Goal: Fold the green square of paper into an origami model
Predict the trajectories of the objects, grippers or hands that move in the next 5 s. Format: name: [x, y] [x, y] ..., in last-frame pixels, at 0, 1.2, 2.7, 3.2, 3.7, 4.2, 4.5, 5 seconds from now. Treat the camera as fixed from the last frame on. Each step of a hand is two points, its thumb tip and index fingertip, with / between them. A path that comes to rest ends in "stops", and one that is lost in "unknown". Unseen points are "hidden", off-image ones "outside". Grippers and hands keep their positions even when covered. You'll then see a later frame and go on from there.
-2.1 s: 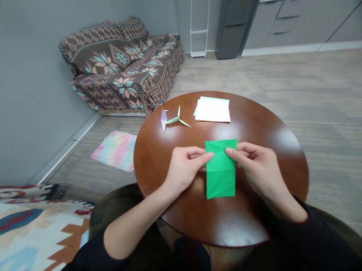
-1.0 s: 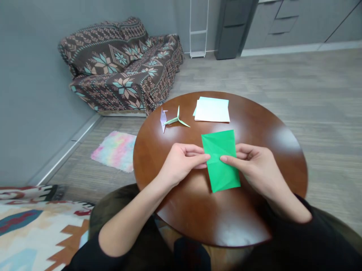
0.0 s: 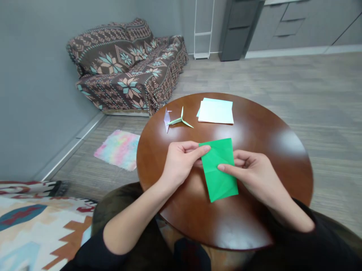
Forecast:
green origami paper: [219, 169] [218, 172] [224, 184] [218, 173] [213, 164] [209, 154] [221, 172] [220, 168]
left hand: [212, 148]/[208, 153] [211, 147]/[209, 143] [222, 159]/[219, 162] [211, 147]/[207, 149] [202, 139]/[199, 141] [198, 136]/[195, 139] [214, 151]/[208, 151] [215, 157]/[217, 160]
right hand: [217, 165]/[216, 161] [216, 169]/[217, 167] [222, 164]/[220, 170] [232, 167]/[228, 168] [237, 162]/[233, 163] [242, 142]/[237, 142] [228, 153]/[229, 161] [227, 160]/[225, 165]

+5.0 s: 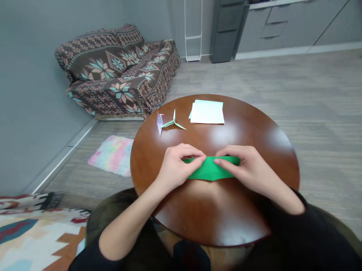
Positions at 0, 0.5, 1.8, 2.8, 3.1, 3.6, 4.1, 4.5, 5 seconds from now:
green origami paper: [210, 168] [222, 160] [199, 149] [205, 152] [200, 147] [207, 149] [211, 155] [214, 152] [214, 153]
left hand: [205, 157]/[207, 160] [194, 153]/[194, 155] [189, 139]/[189, 143] [201, 153]/[206, 153] [202, 150]/[208, 145] [199, 149]/[199, 143] [198, 145]/[195, 148] [202, 149]/[203, 154] [189, 136]/[199, 143]
right hand: [216, 160]/[216, 164] [230, 150]/[231, 155] [231, 145]/[233, 150] [213, 160]/[209, 152] [218, 150]/[221, 143] [220, 149]/[224, 148] [228, 145]/[228, 145] [227, 144]/[225, 149] [226, 147]/[226, 150]

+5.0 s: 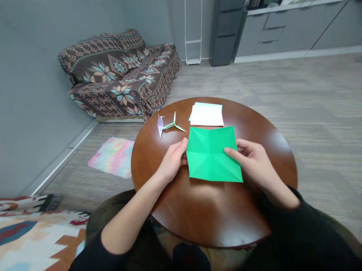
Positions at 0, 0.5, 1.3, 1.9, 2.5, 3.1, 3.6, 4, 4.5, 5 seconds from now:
green origami paper: [213, 154] [212, 146] [210, 164] [210, 155] [207, 155] [207, 157] [208, 160] [210, 160] [213, 154] [207, 157]
left hand: [189, 138]/[199, 145] [206, 156]/[199, 132] [199, 160]/[201, 147] [190, 145]/[185, 141] [203, 156]/[204, 147] [202, 158]/[204, 151] [193, 159]/[205, 152] [200, 169]/[206, 135] [203, 156]/[207, 138] [209, 158]/[212, 149]
right hand: [225, 149]/[225, 151] [219, 150]/[222, 148] [221, 156]/[227, 158] [226, 147]/[234, 152] [220, 153]/[228, 156] [219, 155]/[231, 159] [219, 155]/[223, 161] [216, 156]/[220, 159] [218, 152]/[222, 156] [213, 158]/[218, 161]

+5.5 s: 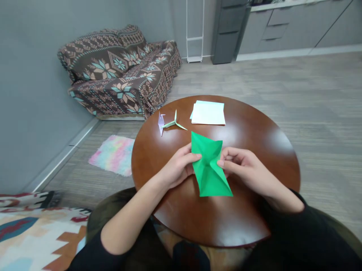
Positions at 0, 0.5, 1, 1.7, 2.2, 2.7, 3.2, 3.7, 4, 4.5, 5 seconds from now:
green origami paper: [209, 166] [202, 164] [202, 158] [204, 157] [210, 155] [212, 157] [212, 158] [210, 162] [209, 170] [201, 160] [200, 164]
left hand: [205, 156]/[211, 148] [203, 149]/[202, 145] [199, 144]/[206, 142] [202, 149]/[203, 146] [208, 152]/[210, 150] [211, 162]/[212, 146] [208, 161]/[209, 147] [210, 159]/[206, 160] [215, 160]/[215, 159] [206, 163]/[206, 154] [209, 168]/[208, 155]
right hand: [215, 162]/[221, 168] [215, 159]/[216, 164] [219, 151]/[222, 149] [215, 166]/[212, 167] [214, 159]/[224, 141] [213, 161]/[216, 151] [218, 157]/[216, 156] [213, 163]/[213, 165] [212, 163]/[214, 166] [215, 165]/[212, 151] [219, 162]/[211, 163]

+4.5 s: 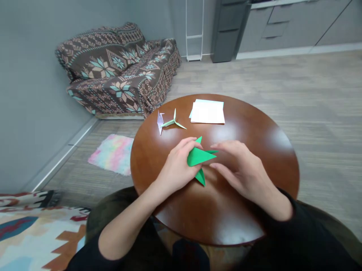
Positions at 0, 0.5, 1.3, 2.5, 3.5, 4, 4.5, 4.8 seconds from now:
green origami paper: [200, 159] [199, 163] [202, 168] [204, 158] [209, 172] [214, 173] [214, 171] [221, 166]
left hand: [205, 162]/[205, 153] [208, 167]/[207, 154] [209, 165]/[205, 164] [205, 150]/[208, 149] [217, 170]/[215, 179] [218, 170]/[216, 151] [215, 162]/[218, 165] [225, 184]/[227, 172]
right hand: [214, 164]/[211, 150] [218, 161]/[210, 162] [219, 155]/[224, 158] [218, 157]/[219, 153] [210, 164]/[210, 167] [214, 159]/[216, 161] [212, 158]/[217, 160] [220, 152]/[224, 155]

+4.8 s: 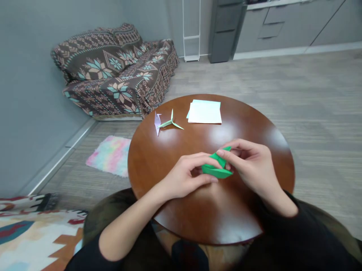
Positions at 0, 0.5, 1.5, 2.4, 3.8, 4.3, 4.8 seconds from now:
green origami paper: [217, 166] [209, 157] [205, 152] [205, 153] [208, 155] [208, 163] [213, 163]
left hand: [221, 183]/[222, 172] [217, 170]/[214, 167] [216, 167]/[208, 155] [196, 145]/[193, 151] [209, 157]/[209, 159] [205, 154]/[205, 152] [207, 159]/[204, 158]
right hand: [216, 152]/[220, 155] [210, 158]/[214, 157] [216, 149]/[224, 150] [201, 167]/[203, 166] [210, 155]/[214, 152] [211, 156]/[210, 157] [207, 160]/[209, 164]

